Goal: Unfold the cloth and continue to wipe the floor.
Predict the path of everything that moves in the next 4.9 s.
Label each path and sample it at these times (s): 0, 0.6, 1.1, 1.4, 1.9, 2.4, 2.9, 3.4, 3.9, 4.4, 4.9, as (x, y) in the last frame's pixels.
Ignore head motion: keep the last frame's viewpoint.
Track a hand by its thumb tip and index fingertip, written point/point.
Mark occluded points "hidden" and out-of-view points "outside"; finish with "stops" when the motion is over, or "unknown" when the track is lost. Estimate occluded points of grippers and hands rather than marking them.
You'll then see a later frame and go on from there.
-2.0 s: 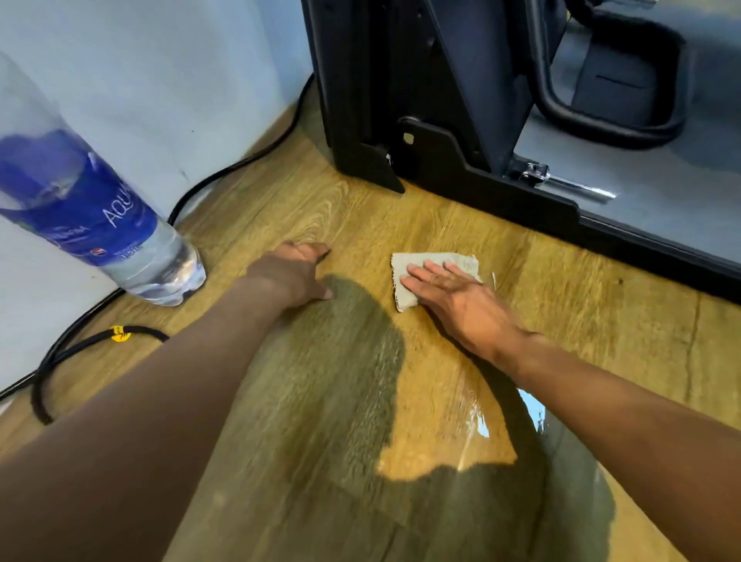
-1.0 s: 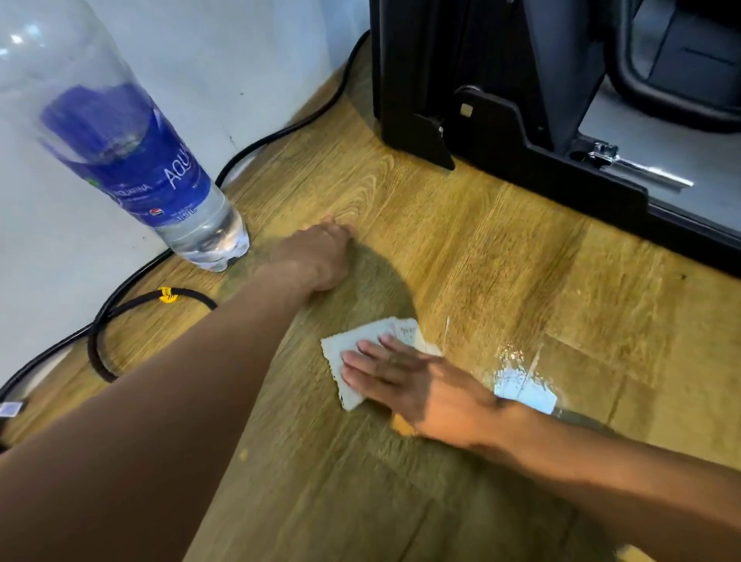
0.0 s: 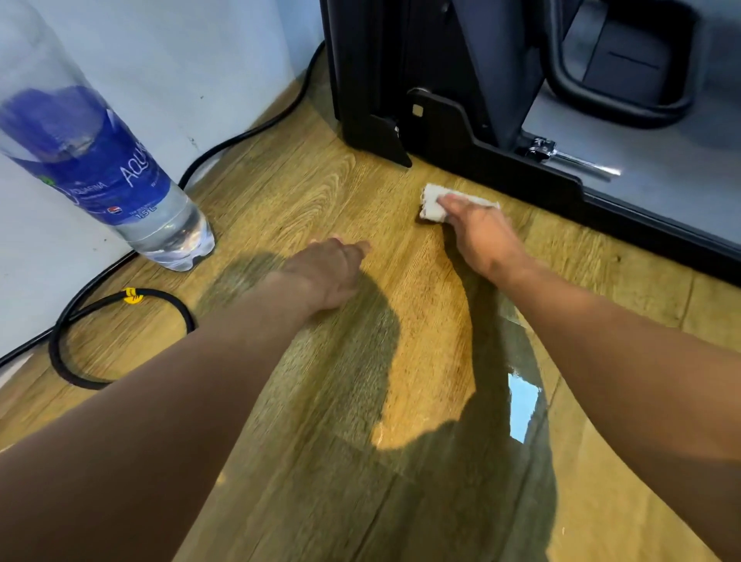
folded off-white cloth: (454, 205) (466, 209) (450, 254) (377, 426) (387, 437) (521, 219) (542, 224) (517, 273) (496, 345) (500, 410) (591, 255)
left hand: (344, 275)/(361, 238) (343, 278)/(369, 240) (341, 284)/(370, 241) (337, 288)/(365, 247) (352, 298)/(372, 268) (414, 306)/(406, 277) (418, 322)/(402, 279) (412, 321)/(404, 267) (406, 335)/(423, 288) (450, 355)/(452, 309) (463, 366)/(472, 306)
right hand: (455, 214)/(439, 193) (466, 224)/(452, 197) (462, 287)/(433, 250) (404, 448)/(370, 426) (417, 449)/(380, 432) (530, 225)/(516, 204) (556, 240)/(541, 221) (534, 284)/(513, 263) (520, 370)/(491, 338) (514, 448)/(492, 412) (612, 265)/(595, 248)

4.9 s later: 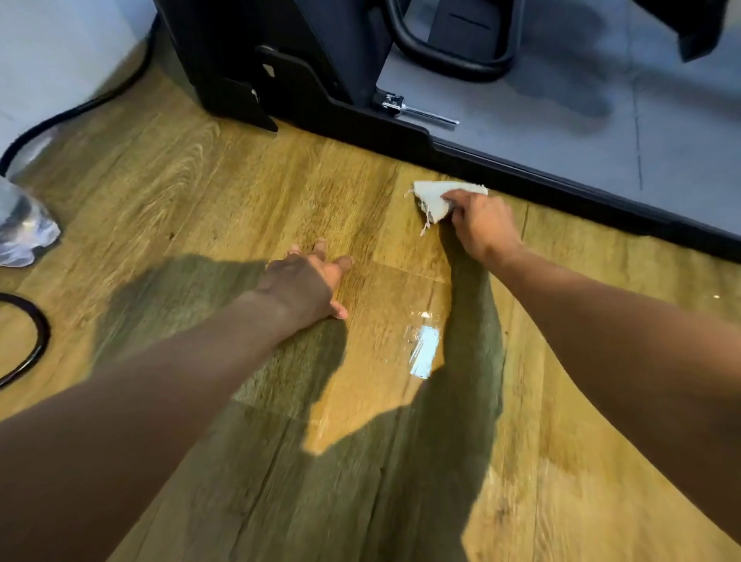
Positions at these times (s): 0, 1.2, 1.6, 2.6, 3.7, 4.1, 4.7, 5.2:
folded off-white cloth: (446, 197) (418, 280) (419, 312) (485, 202) (442, 393) (458, 367) (503, 373) (534, 212)
left hand: (345, 311)/(349, 256) (340, 312)/(350, 255) (344, 312)/(350, 254) (375, 324)/(377, 256) (371, 326)/(381, 254) (368, 326)/(380, 255) (420, 356)/(442, 271) (419, 350)/(444, 258)
right hand: (461, 203)/(449, 191) (432, 319)/(407, 293) (448, 341)/(415, 309) (496, 216)/(482, 197) (469, 437)/(435, 398) (487, 395)/(452, 354) (516, 401)/(496, 367) (531, 228)/(526, 212)

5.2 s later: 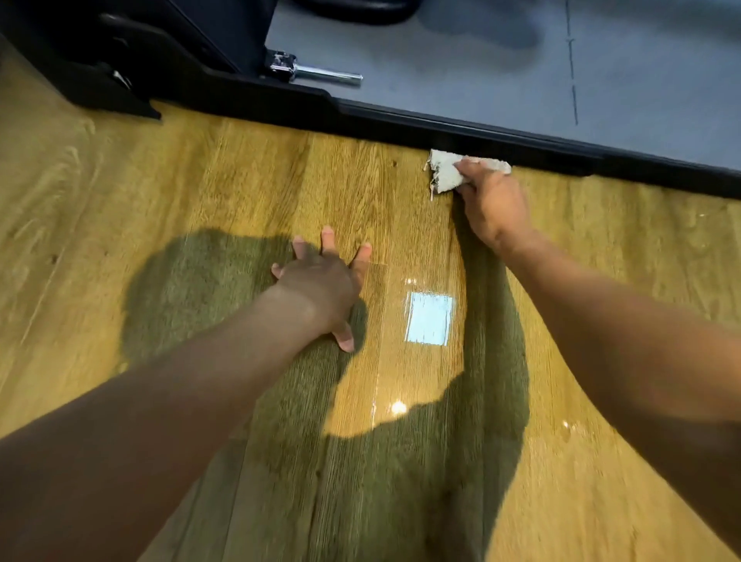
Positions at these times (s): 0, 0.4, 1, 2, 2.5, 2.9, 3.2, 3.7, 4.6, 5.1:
folded off-white cloth: (463, 169) (471, 178) (457, 292) (489, 376) (506, 256) (528, 223) (543, 200) (530, 294) (549, 453) (577, 205)
left hand: (349, 341)/(366, 237) (348, 343)/(367, 238) (347, 348)/(369, 237) (424, 368)/(444, 261) (422, 360)/(444, 251) (419, 356)/(438, 250) (419, 355)/(440, 248) (421, 359)/(447, 250) (452, 368)/(494, 280) (458, 361)/(482, 250)
right hand: (462, 187)/(456, 170) (466, 193)/(461, 180) (476, 340)/(448, 302) (513, 412)/(490, 372) (519, 273)/(501, 245) (534, 249)/(521, 218) (550, 224)/(532, 201) (553, 321)/(529, 280) (579, 492)/(548, 435) (588, 213)/(571, 195)

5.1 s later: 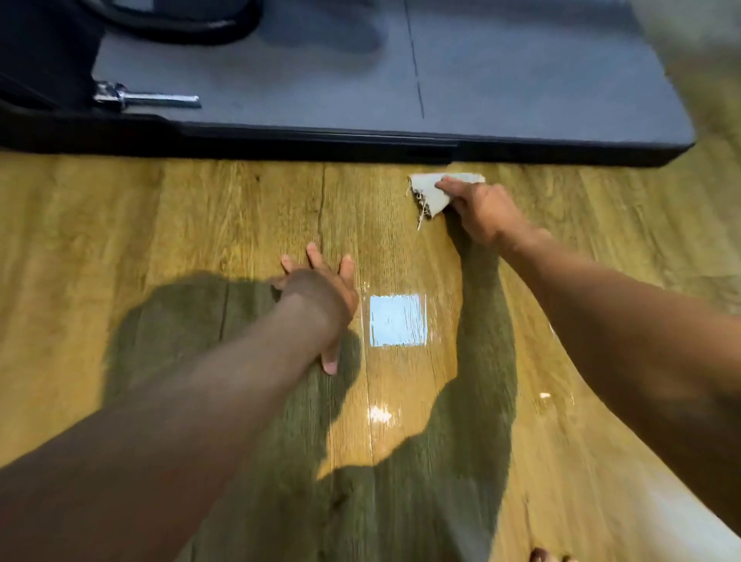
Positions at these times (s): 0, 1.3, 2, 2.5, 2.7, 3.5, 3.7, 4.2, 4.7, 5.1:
folded off-white cloth: (442, 191) (458, 317) (498, 430) (482, 201) (492, 178) (510, 343) (505, 282) (527, 353) (530, 190) (527, 261)
left hand: (338, 363)/(349, 249) (330, 370)/(346, 259) (394, 361)/(393, 272) (412, 340)/(411, 245) (412, 338)/(409, 243) (408, 339)/(410, 244) (408, 341)/(414, 244) (427, 350)/(451, 252) (424, 346)/(453, 247) (419, 342)/(453, 243)
right hand: (451, 198)/(437, 183) (488, 369)/(457, 325) (536, 473)/(492, 422) (504, 209)/(480, 188) (500, 195)/(487, 178) (544, 366)/(508, 313) (530, 325)/(505, 282) (557, 388)/(523, 343) (539, 202)/(525, 183) (553, 286)/(525, 247)

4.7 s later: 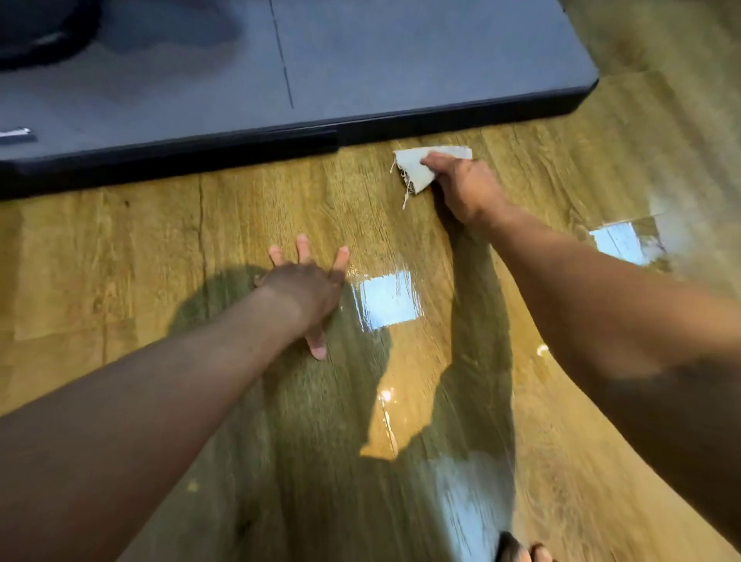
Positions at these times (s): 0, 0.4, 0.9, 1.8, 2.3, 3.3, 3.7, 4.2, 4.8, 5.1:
folded off-white cloth: (430, 165) (429, 242) (457, 344) (468, 283) (449, 159) (490, 239) (502, 282) (532, 354) (501, 139) (502, 177)
left hand: (323, 353)/(343, 243) (319, 350)/(343, 239) (317, 353)/(342, 241) (382, 338)/(370, 240) (380, 335)/(370, 237) (379, 335)/(370, 236) (411, 333)/(397, 239) (449, 323)/(436, 227) (452, 312)/(437, 211) (442, 313)/(431, 212)
right hand: (440, 177)/(425, 158) (459, 264)/(425, 229) (491, 386)/(453, 339) (504, 295)/(462, 263) (466, 172)/(447, 152) (519, 257)/(484, 223) (532, 301)/(494, 266) (573, 379)/(527, 332) (511, 154)/(496, 142) (531, 194)/(499, 172)

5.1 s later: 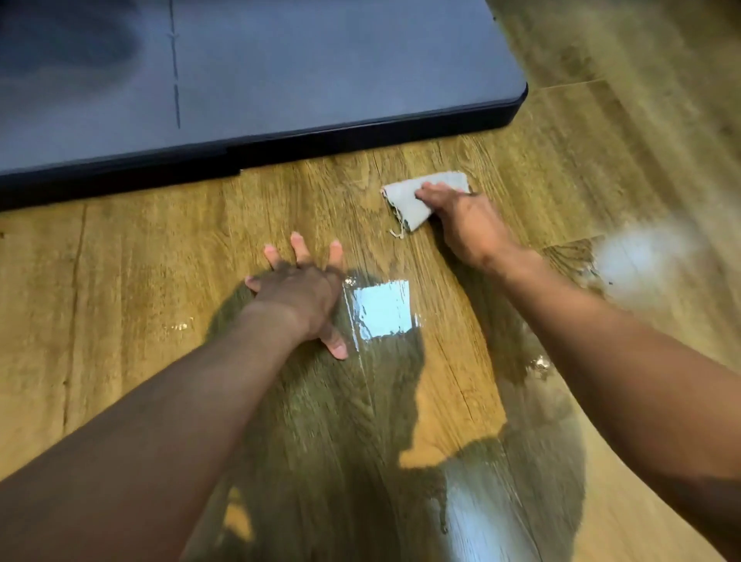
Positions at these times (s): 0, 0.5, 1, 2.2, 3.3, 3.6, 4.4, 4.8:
folded off-white cloth: (424, 197) (445, 284) (486, 430) (481, 235) (504, 313) (521, 373) (510, 233) (526, 257)
left hand: (342, 351)/(336, 239) (347, 357)/(340, 237) (347, 354)/(360, 247) (360, 346)/(382, 242) (383, 354)/(381, 254) (420, 325)/(427, 214) stops
right hand: (455, 216)/(421, 191) (483, 306)/(441, 265) (500, 467)/(479, 423) (497, 260)/(476, 225) (535, 366)/(503, 315) (540, 408)/(518, 359) (534, 262)/(509, 225) (556, 291)/(526, 252)

